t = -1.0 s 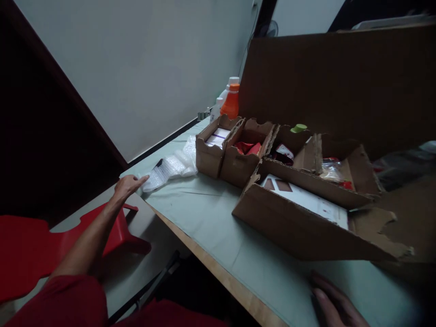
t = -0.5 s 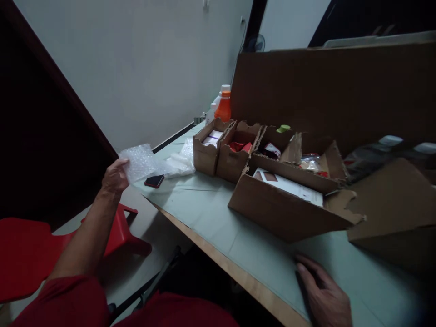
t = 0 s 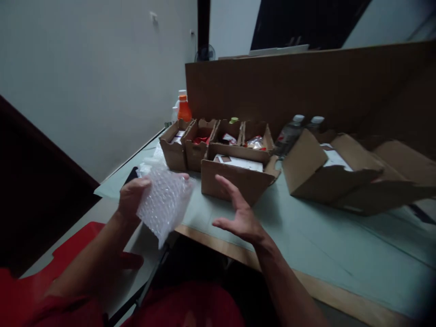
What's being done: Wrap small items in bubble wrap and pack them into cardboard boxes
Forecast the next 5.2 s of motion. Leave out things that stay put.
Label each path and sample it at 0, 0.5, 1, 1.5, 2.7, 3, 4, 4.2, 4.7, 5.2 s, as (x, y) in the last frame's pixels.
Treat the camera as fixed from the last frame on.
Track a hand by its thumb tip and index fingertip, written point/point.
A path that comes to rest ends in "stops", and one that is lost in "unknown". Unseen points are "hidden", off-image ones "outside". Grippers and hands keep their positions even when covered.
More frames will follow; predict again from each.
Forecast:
bubble wrap sheet: (163, 202) (233, 225) (235, 239) (328, 314) (292, 234) (285, 231) (279, 241) (281, 247) (279, 249) (283, 239)
left hand: (148, 180)/(157, 172) (194, 193)/(192, 191) (209, 219)/(210, 222) (307, 228)/(304, 234) (269, 252)/(278, 248) (267, 234)/(268, 220) (266, 259)/(276, 248) (262, 251)/(270, 241) (262, 251)/(268, 240) (264, 242)/(260, 232)
right hand: (211, 222)/(216, 181) (252, 219)/(249, 212) (255, 242)/(246, 231) outside/(336, 312) (343, 283)/(316, 265) (309, 279)/(299, 255) (296, 270)/(285, 257) (300, 269)/(292, 254) (294, 264)/(285, 249) (289, 248)/(284, 239)

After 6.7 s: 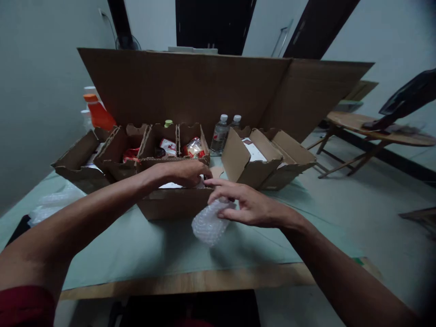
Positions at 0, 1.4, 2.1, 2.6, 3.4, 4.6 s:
cardboard box holding a white carton: (176, 193) (176, 193) (169, 190) (138, 214) (229, 215) (224, 154)
right hand: (221, 213)/(212, 209) (194, 182)/(194, 180) (199, 210)/(202, 189) (186, 236)/(184, 208) unknown

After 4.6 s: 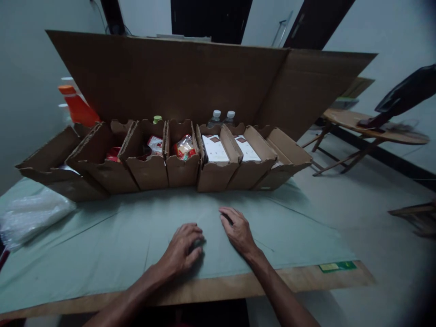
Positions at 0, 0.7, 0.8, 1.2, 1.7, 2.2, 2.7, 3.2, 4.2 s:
cardboard box holding a cracker packet: (183, 154) (183, 154) (180, 150) (176, 157) (197, 212) (177, 217) (164, 216) (189, 197) (194, 191)
left hand: (199, 245)/(204, 237) (187, 257)/(196, 251) (181, 251)/(190, 245) (162, 254)/(170, 247) (138, 257)/(142, 245) (150, 240)/(144, 226) (136, 243)/(131, 232) (155, 237)/(153, 217) (26, 215)/(23, 195)
right hand: (221, 213)/(216, 208) (188, 169)/(185, 153) (185, 166)/(181, 161) (186, 183)/(183, 170) (232, 244)/(218, 240) (217, 259)/(215, 234) (222, 175)/(226, 155) (212, 225)/(211, 219) (210, 252)/(211, 242)

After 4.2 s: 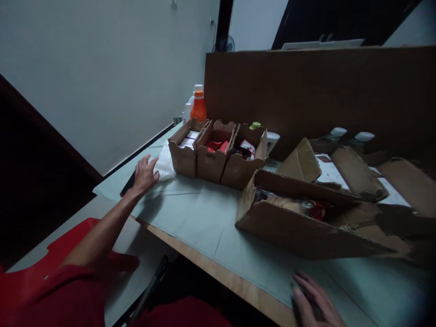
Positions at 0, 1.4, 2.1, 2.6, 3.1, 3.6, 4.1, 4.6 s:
bubble wrap sheet: (162, 166) (246, 262) (247, 260) (252, 266) (210, 236) (214, 226) (213, 225) (214, 230)
left hand: (159, 172)/(160, 160) (210, 242)/(203, 242) (225, 242)/(226, 243) (224, 244)/(219, 246) (209, 200)/(213, 188) (202, 245)/(209, 237) (205, 242)/(208, 225) (205, 231)/(208, 223)
right hand: (294, 286)/(291, 276) (294, 279)/(285, 281) (277, 280)/(268, 266) (290, 266)/(286, 266) (229, 268)/(218, 253) (235, 258)/(228, 249) (222, 251)/(213, 245) (220, 251)/(215, 243)

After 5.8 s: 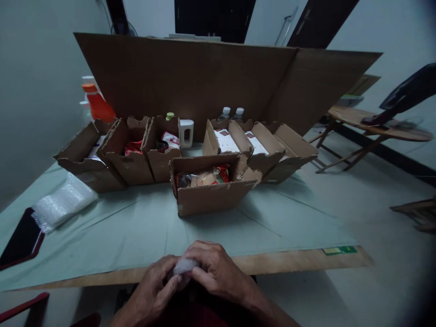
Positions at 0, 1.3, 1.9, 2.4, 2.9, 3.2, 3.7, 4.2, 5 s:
cardboard box holding a cracker packet: (210, 184) (210, 184) (192, 204) (210, 192) (187, 212) (188, 211) (210, 194) (216, 189) (196, 143)
bubble wrap sheet: (185, 266) hidden (222, 211) (217, 216) (212, 221) (210, 223) (201, 215) (206, 213) hidden
left hand: (180, 272)/(185, 267) (190, 205)/(177, 181) (166, 230)/(150, 214) (174, 226)/(157, 204) (154, 225)/(145, 205) (172, 249)/(151, 226) (199, 241)/(189, 216) (196, 232)/(194, 213) (188, 191)/(186, 184)
right hand: (192, 268)/(180, 263) (243, 198)/(243, 188) (224, 224)/(222, 210) (241, 221)/(243, 213) (234, 244)/(226, 231) (223, 222)/(216, 207) (223, 228)/(221, 224) (226, 222)/(223, 221) (220, 214)/(213, 211)

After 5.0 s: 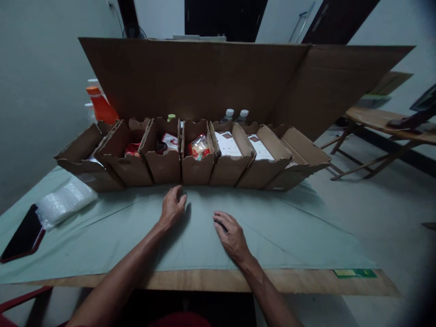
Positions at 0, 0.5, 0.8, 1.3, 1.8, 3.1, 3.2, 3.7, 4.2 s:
cardboard box holding red and white pouches: (163, 151) (163, 151) (154, 148) (183, 226) (205, 221) (200, 192) stops
bubble wrap sheet: hidden hidden hidden hidden hidden (55, 197) (56, 196) (77, 235) (164, 266)
left hand: (184, 195)/(183, 188) (168, 216)/(173, 214) (159, 212)/(165, 210) (132, 232)/(125, 216) (168, 247)/(163, 220) (86, 209)/(82, 198) (80, 202)/(77, 193) (63, 229)/(76, 225) (151, 267)/(155, 258)
right hand: (217, 222)/(210, 218) (168, 163)/(168, 142) (159, 158)/(157, 156) (246, 247)/(231, 232) (232, 248)/(229, 242) (215, 246)/(216, 234) (214, 245)/(216, 233) (171, 258)/(172, 232) (212, 242)/(206, 236)

